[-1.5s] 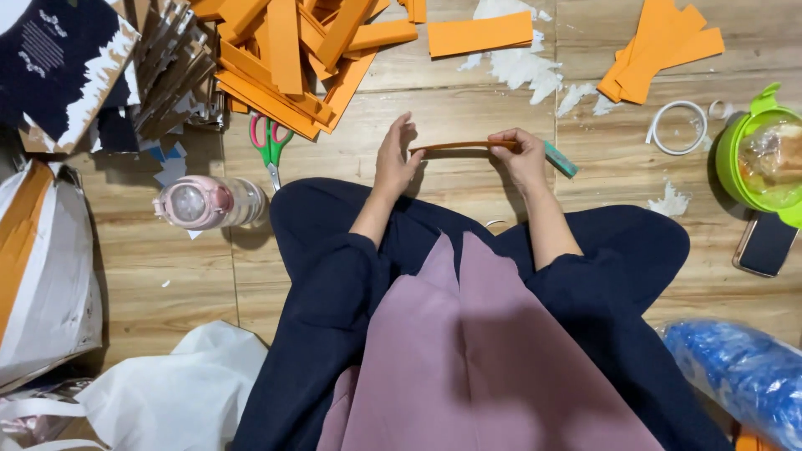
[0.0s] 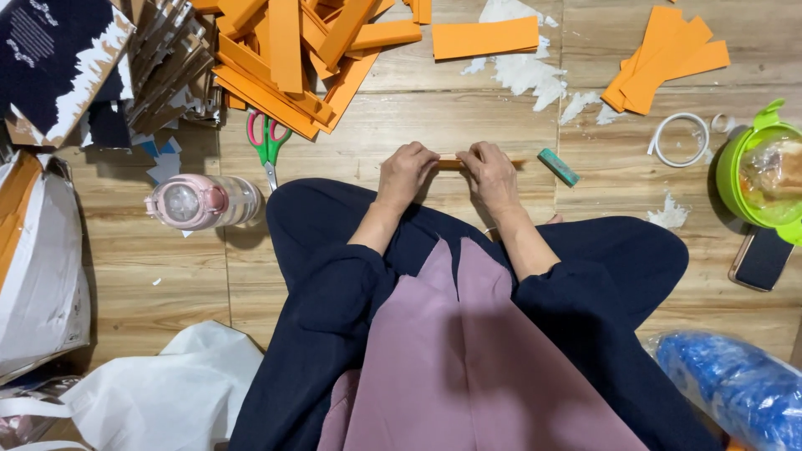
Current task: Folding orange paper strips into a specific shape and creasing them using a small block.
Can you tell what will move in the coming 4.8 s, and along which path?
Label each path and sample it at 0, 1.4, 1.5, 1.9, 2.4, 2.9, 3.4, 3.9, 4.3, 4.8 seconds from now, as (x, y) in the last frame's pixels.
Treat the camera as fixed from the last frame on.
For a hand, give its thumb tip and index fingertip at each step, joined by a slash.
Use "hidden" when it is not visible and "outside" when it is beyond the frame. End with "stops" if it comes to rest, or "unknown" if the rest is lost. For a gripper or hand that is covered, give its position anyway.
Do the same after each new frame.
orange paper strip: (471, 162) (469, 152) (470, 152) (469, 152) (469, 152) (460, 150) stops
left hand: (436, 162)/(436, 160) (433, 160)/(429, 162) (431, 161)/(428, 163) (430, 158)/(428, 160) (431, 163)/(416, 155) (452, 167)/(448, 157) (454, 160)/(448, 162) (451, 156)/(447, 156) (457, 161)/(448, 159) (459, 151)/(466, 158)
right hand: (461, 163)/(460, 158) (458, 159)/(462, 160) (459, 158)/(464, 161) (461, 159)/(465, 158) (465, 157)/(467, 157) (447, 161)/(453, 158) (472, 159)/(477, 159) (476, 152)/(480, 150) (478, 162)/(482, 156) (492, 158)/(494, 154)

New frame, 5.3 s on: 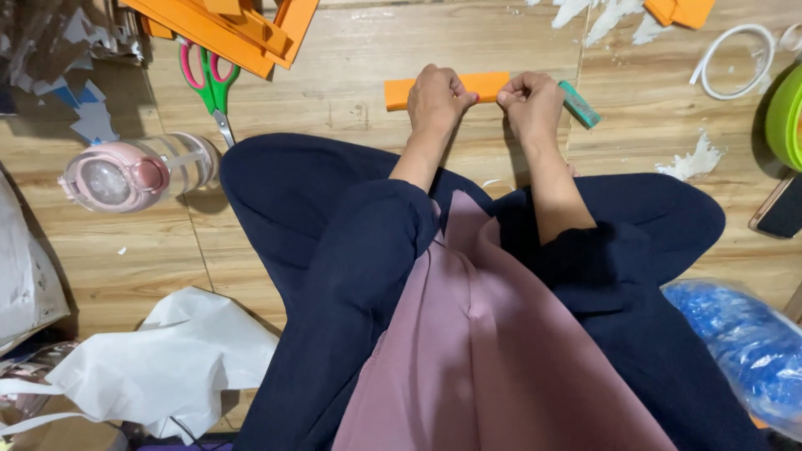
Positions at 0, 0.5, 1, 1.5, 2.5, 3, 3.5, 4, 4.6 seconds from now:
orange paper strip: (456, 90) (455, 89) (454, 89) (444, 97) (446, 105) (450, 115) (443, 99) stops
small green block: (578, 104) (578, 104) (578, 104) (578, 104) (578, 104) (578, 104) (578, 104) (557, 103) (463, 134)
left hand: (471, 98)/(459, 103) (470, 97)/(458, 98) (470, 97)/(453, 95) (460, 100)/(453, 97) (438, 127)/(445, 105) (439, 113)/(436, 114) (459, 126)/(466, 80) (454, 148)/(460, 71) (448, 157)/(449, 62)
right hand: (504, 98)/(505, 96) (502, 96)/(505, 95) (499, 94)/(507, 94) (469, 142)/(469, 100) (457, 146)/(478, 109) (480, 125)/(479, 125) (459, 142)/(467, 132) (532, 106)/(555, 85) (460, 145)/(459, 135)

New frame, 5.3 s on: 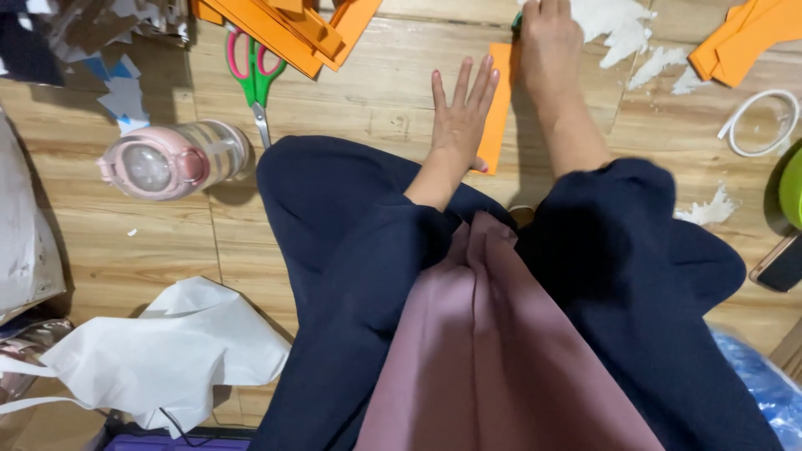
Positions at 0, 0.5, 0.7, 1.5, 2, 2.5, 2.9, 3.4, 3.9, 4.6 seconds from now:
small green block: (521, 21) (507, 133) (504, 162) (501, 175) (505, 188) (504, 185) (511, 144) (520, 91) (529, 37) (569, 34)
left hand: (485, 167)/(492, 70) (486, 168)/(499, 74) (479, 154)/(497, 72) (479, 127)/(496, 74) (484, 171)/(500, 75) (485, 172)/(499, 77) (486, 167)/(502, 73) (488, 165)/(501, 69) (485, 164)/(496, 71) (497, 158)/(472, 104)
right hand: (532, 28)/(531, 7) (513, 142)/(514, 133) (509, 173)/(511, 163) (506, 183)/(509, 178) (513, 198)/(517, 189) (508, 190)/(509, 184) (519, 146)/(521, 135) (535, 57)/(537, 48) (539, 45)/(536, 38) (499, 154)/(516, 147)

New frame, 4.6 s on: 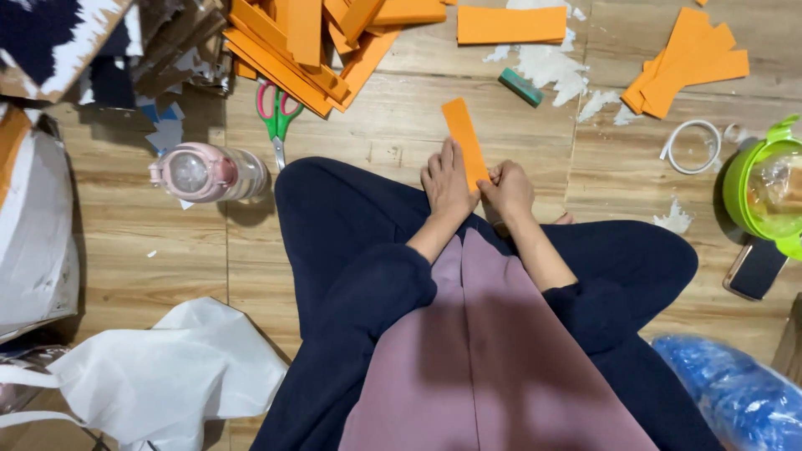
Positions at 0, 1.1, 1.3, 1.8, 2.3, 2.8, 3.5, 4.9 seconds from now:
orange paper strip: (466, 145) (461, 215) (472, 204) (475, 198) (476, 201) (477, 204) (484, 200) outside
left hand: (479, 187)/(455, 143) (495, 318)/(502, 314) (510, 445)/(544, 437) (497, 434)/(531, 429) outside outside (481, 326)/(470, 323) (415, 42)/(415, 39)
right hand: (481, 186)/(494, 180) (507, 219)/(506, 226) (516, 212)/(514, 218) (517, 210)/(514, 216) (518, 209)/(514, 215) (523, 214)/(516, 216) (529, 210)/(525, 216) (478, 164)/(477, 167)

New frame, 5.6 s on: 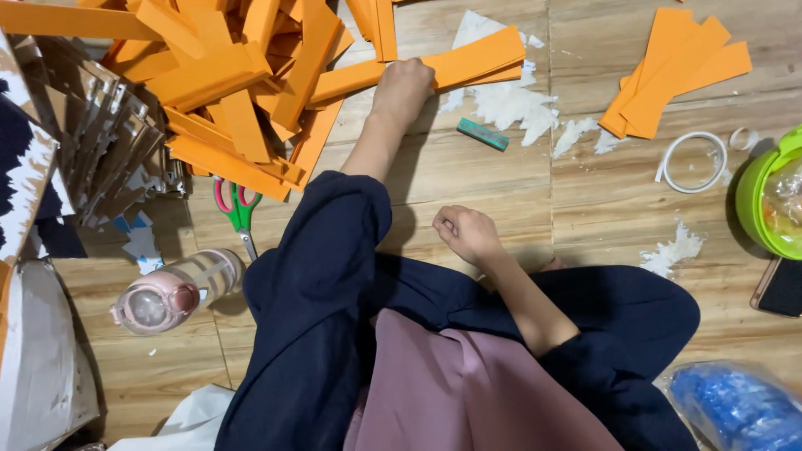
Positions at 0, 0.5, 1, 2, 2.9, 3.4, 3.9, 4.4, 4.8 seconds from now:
orange paper strip: (471, 59) (472, 56) (472, 57) (471, 54) (469, 206) (456, 204) (455, 199) (454, 195) (453, 208)
orange paper strip: (482, 73) (477, 70) (475, 69) (469, 69) (422, 205) stops
left hand: (423, 87)/(421, 82) (429, 84)/(426, 70) (426, 84)/(425, 70) (425, 83)/(424, 68) (415, 222)/(415, 220) (405, 214)/(396, 191) (412, 211)/(415, 204) (412, 205)/(414, 195) (413, 206)/(420, 199)
right hand: (439, 226)/(440, 226) (438, 225)/(440, 228) (438, 225)/(440, 228) (449, 172)/(458, 138) (510, 187)/(508, 184) (497, 204)/(497, 195) (484, 202)/(481, 193) (483, 199)/(493, 181) (437, 232)/(435, 214)

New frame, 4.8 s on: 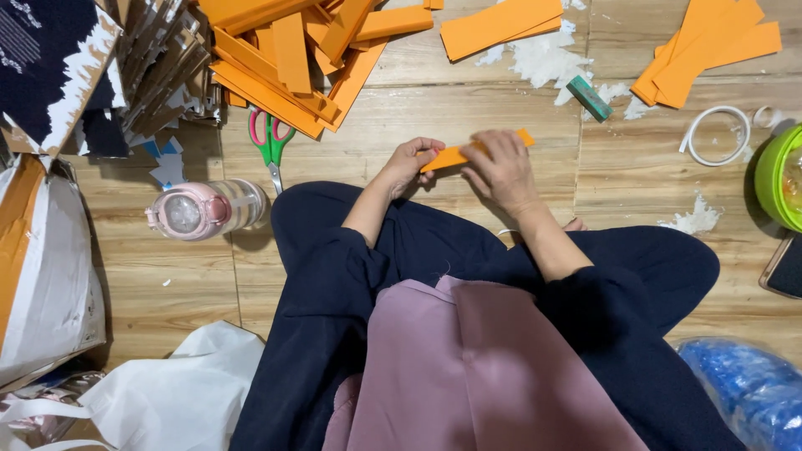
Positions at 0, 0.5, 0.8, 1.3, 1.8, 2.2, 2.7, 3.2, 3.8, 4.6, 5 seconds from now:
orange paper strip: (476, 150) (481, 149) (483, 146) (482, 143) (480, 144) (480, 140) (481, 135) (489, 135) (490, 138) (482, 141) (484, 142)
left hand: (435, 150)/(442, 146) (450, 149)/(449, 143) (443, 145)/(443, 146) (441, 153)/(438, 155) (441, 156)/(437, 159) (438, 149)/(435, 153) (437, 146)/(432, 145) (467, 149)/(462, 140) (470, 149)/(461, 151) (496, 149)/(489, 150) (490, 151)/(486, 153)
right hand: (461, 169)/(461, 149) (470, 152)/(472, 148) (471, 146)/(474, 142) (466, 152)/(478, 155) (468, 155)/(475, 155) (472, 149)/(477, 150) (475, 144)/(479, 142) (479, 148)/(486, 144) (497, 148)/(503, 148) (495, 146)/(506, 148) (512, 149)/(520, 148)

